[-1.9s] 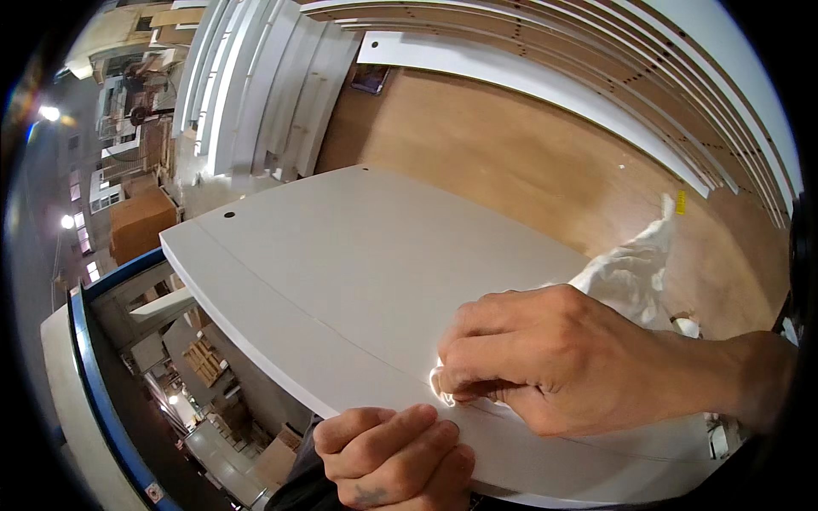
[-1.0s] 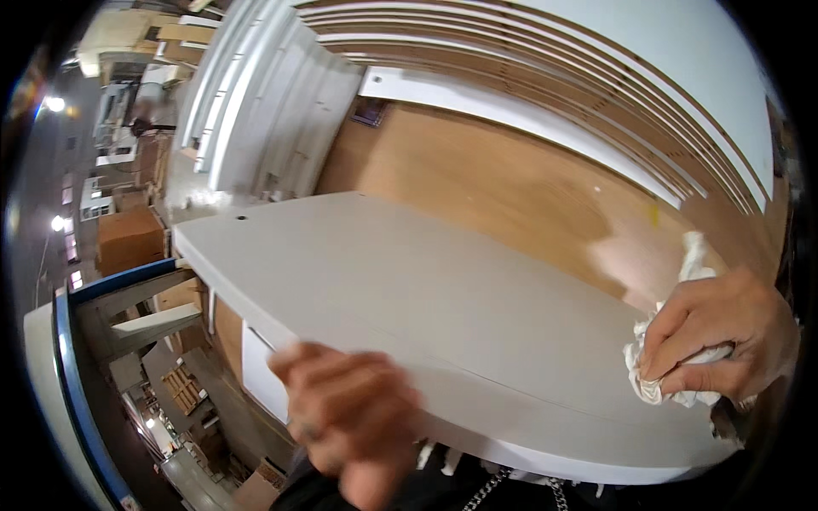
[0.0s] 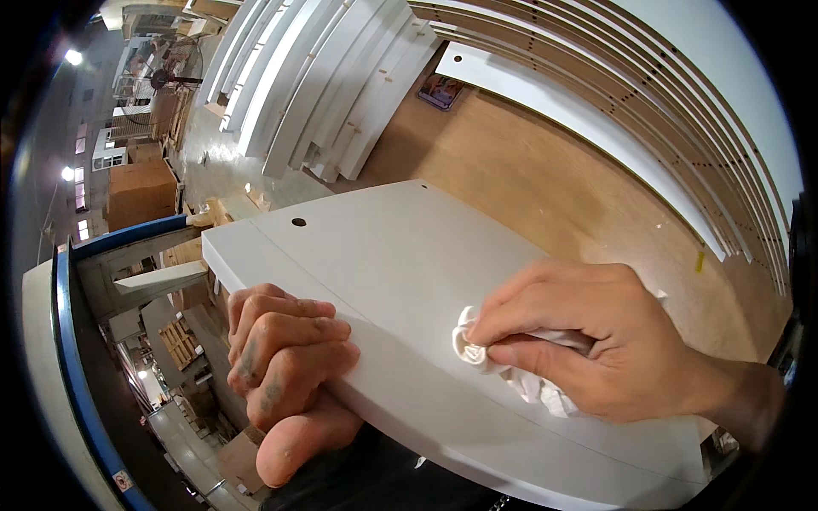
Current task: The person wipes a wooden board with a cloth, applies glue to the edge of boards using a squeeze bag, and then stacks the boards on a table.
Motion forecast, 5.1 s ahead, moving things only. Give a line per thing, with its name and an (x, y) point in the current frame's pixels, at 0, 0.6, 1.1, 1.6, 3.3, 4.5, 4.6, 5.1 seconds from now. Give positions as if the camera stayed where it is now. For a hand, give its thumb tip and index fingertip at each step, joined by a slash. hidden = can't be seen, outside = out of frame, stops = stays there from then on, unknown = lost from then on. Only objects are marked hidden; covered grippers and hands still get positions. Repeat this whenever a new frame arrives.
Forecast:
white wooden board with edge rail: (435, 326) (405, 318) (421, 346) (431, 339) (618, 452) (260, 365) (255, 363) (395, 390)
white wiping cloth: (518, 364) (605, 273) (579, 309) (595, 321) (690, 351) stops
left hand: (297, 502)/(344, 346) (315, 502)/(337, 362) (329, 479)/(333, 369) (285, 492)/(335, 371) (185, 385)/(240, 331) (229, 457)/(178, 385) (231, 454)/(177, 384) (235, 275)/(245, 221)
right hand: (509, 351)/(485, 340) (466, 396)/(422, 359) (502, 404)/(456, 401) (524, 419)/(487, 423) outside/(685, 491) (386, 445)/(373, 402) (373, 434)/(368, 395) (261, 358)/(242, 258)

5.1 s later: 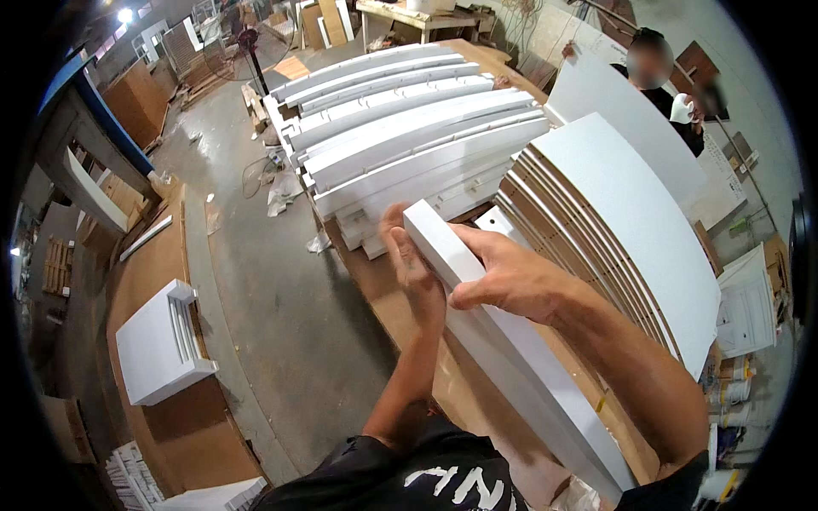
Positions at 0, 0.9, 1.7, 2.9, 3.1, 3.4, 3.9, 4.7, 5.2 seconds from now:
white wooden board with edge rail: (511, 364) (525, 361) (582, 405) (522, 400) (555, 417) (541, 446) outside (471, 480) (539, 432)
left hand: (385, 242)/(404, 217) (391, 162)/(411, 162) (365, 137)/(393, 138) (371, 235)/(383, 230) (349, 223)/(353, 214) (334, 253)/(331, 232) (292, 471)/(308, 443) (342, 254)/(341, 254) (421, 192)/(425, 170)
right hand: (452, 303)/(432, 238) (715, 401)/(703, 406) (640, 506)/(638, 499) (603, 496)/(605, 484) (610, 510)/(607, 496) outside/(599, 507) outside outside outside

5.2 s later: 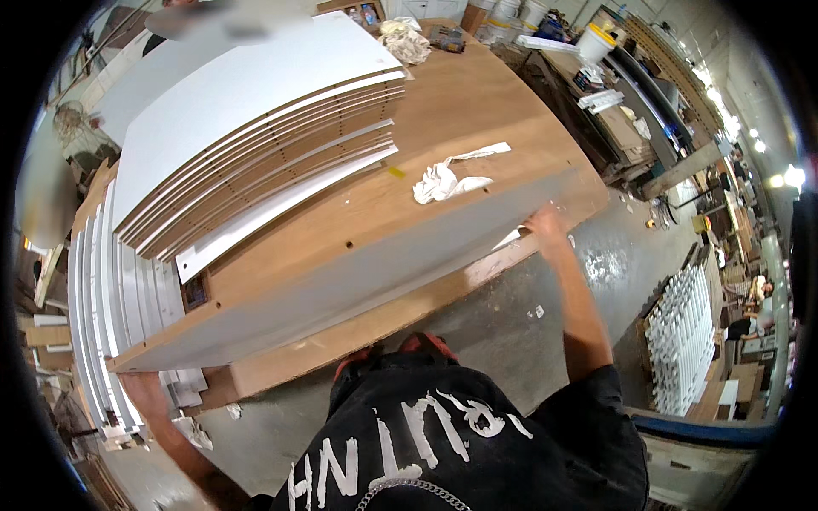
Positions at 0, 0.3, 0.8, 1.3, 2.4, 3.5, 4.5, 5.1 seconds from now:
white wooden board with edge rail: (358, 284) (378, 280) (412, 263) (377, 310) (409, 284) (434, 267) (213, 334) (168, 399)
pale yellow glue squeeze bag: hidden hidden (545, 192) (545, 192) (531, 203) (585, 154) (305, 186) (284, 223)
left hand: (139, 354)/(130, 340) (110, 361)/(113, 347) (98, 298)/(94, 296) (178, 253)/(173, 260) (172, 234)/(172, 247) (202, 236)/(208, 260) (226, 327)/(210, 329) (209, 354)/(187, 319)
right hand: (538, 198)/(526, 201) (531, 221)/(514, 214) (488, 228)/(476, 247) (532, 217)/(530, 205) (530, 227)/(540, 222) (602, 146)/(578, 128) (375, 195)/(304, 130) (273, 259)/(318, 170)

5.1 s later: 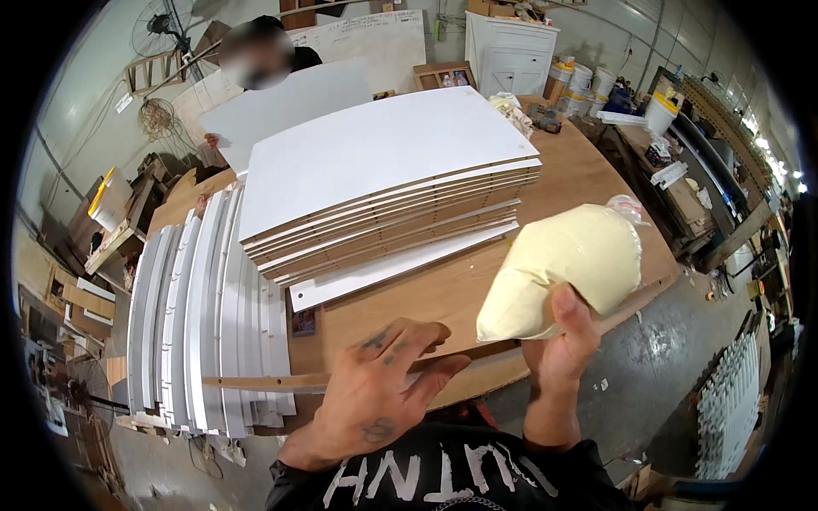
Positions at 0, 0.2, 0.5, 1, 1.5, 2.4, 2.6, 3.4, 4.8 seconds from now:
pale yellow glue squeeze bag: (565, 268) (580, 278) (584, 286) (585, 296) (581, 301) (594, 296) (592, 297) (589, 291) (594, 265)
left hand: (455, 369)/(439, 336) (465, 365)/(447, 338) (487, 371)/(474, 345) (486, 376)/(486, 354) (483, 368)/(479, 360) (484, 346)/(474, 338) (495, 355)/(509, 334) (480, 342)/(498, 331) (156, 370)/(175, 381)
right hand: (565, 290)/(565, 237) (580, 299)/(578, 245) (595, 306)/(583, 257) (602, 322)/(585, 274) (597, 327)/(586, 278) (618, 309)/(602, 263) (615, 313)/(602, 265) (604, 306)/(598, 263) (639, 273)/(610, 238)

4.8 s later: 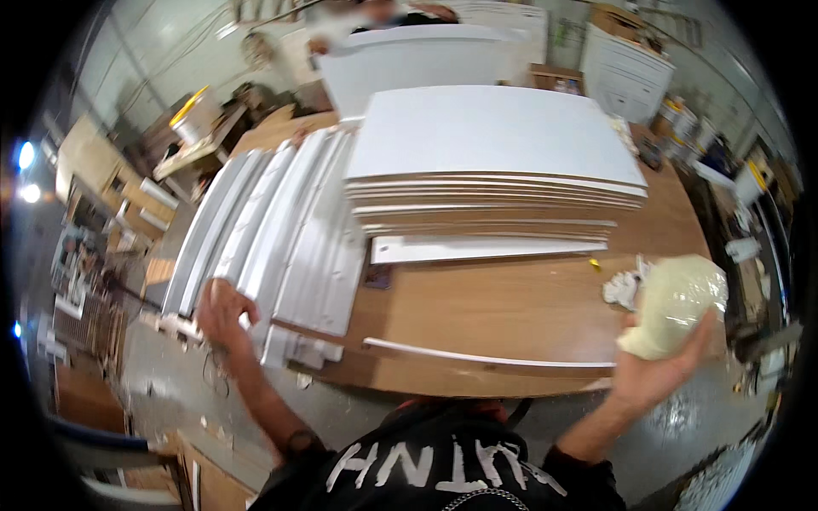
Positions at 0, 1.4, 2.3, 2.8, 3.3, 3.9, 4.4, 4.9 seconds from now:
white wooden board with edge rail: (467, 364) (442, 350) (444, 351) (428, 364) (426, 361) (436, 363) stops
pale yellow glue squeeze bag: (675, 304) (370, 257) (368, 251) (388, 263) (396, 275) (387, 274) (381, 272) (396, 276)
left hand: (225, 278)/(241, 294) (306, 275)/(323, 267) (305, 270)/(321, 272) (314, 278)/(330, 282) (315, 280)/(332, 283) (312, 283)/(329, 277) stops
right hand: (711, 322)/(696, 283) (344, 262)/(400, 196) (340, 252)/(399, 185) (361, 276)/(427, 216) (368, 294)/(437, 228) (365, 285)/(419, 220) (362, 285)/(409, 224) (379, 291)/(422, 228)

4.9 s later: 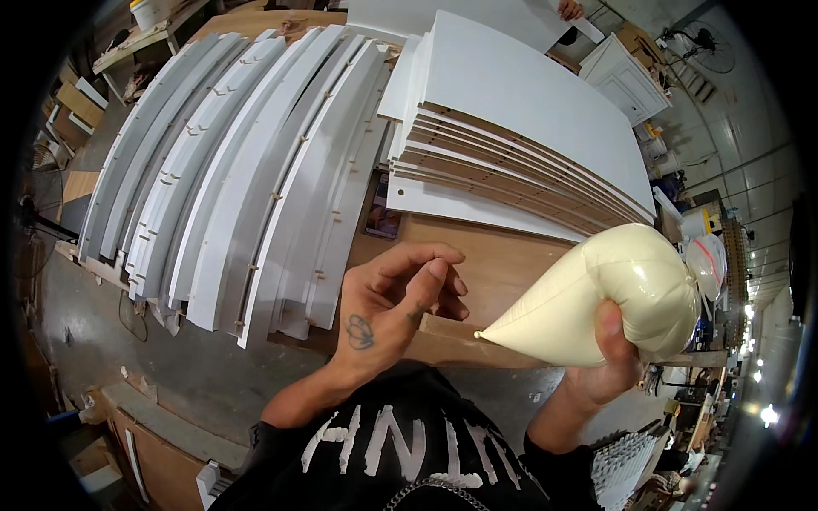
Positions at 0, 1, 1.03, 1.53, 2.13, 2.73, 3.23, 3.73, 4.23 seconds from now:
white wooden board with edge rail: (511, 353) (546, 352) (545, 353) (539, 352) (539, 351) (538, 348) (555, 355) (536, 356) (527, 352)
pale yellow glue squeeze bag: (607, 296) (651, 326) (651, 324) (647, 324) (645, 323) (645, 320) (693, 330) (675, 328) (677, 324)
left hand: (444, 269)/(460, 259) (425, 251)/(440, 256) (425, 251)/(440, 256) (421, 255)/(434, 257) (421, 252)/(439, 256) (419, 249)/(438, 253) (403, 249)/(422, 248) (366, 250)/(389, 238) (363, 243)/(383, 231)
right hand: (600, 315)/(637, 252) (664, 339)/(676, 285) (664, 337)/(675, 284) (648, 338)/(672, 289) (647, 337)/(666, 291) (645, 331)/(668, 285) (715, 349)/(715, 313) (684, 335)/(690, 299) (686, 331)/(693, 297)

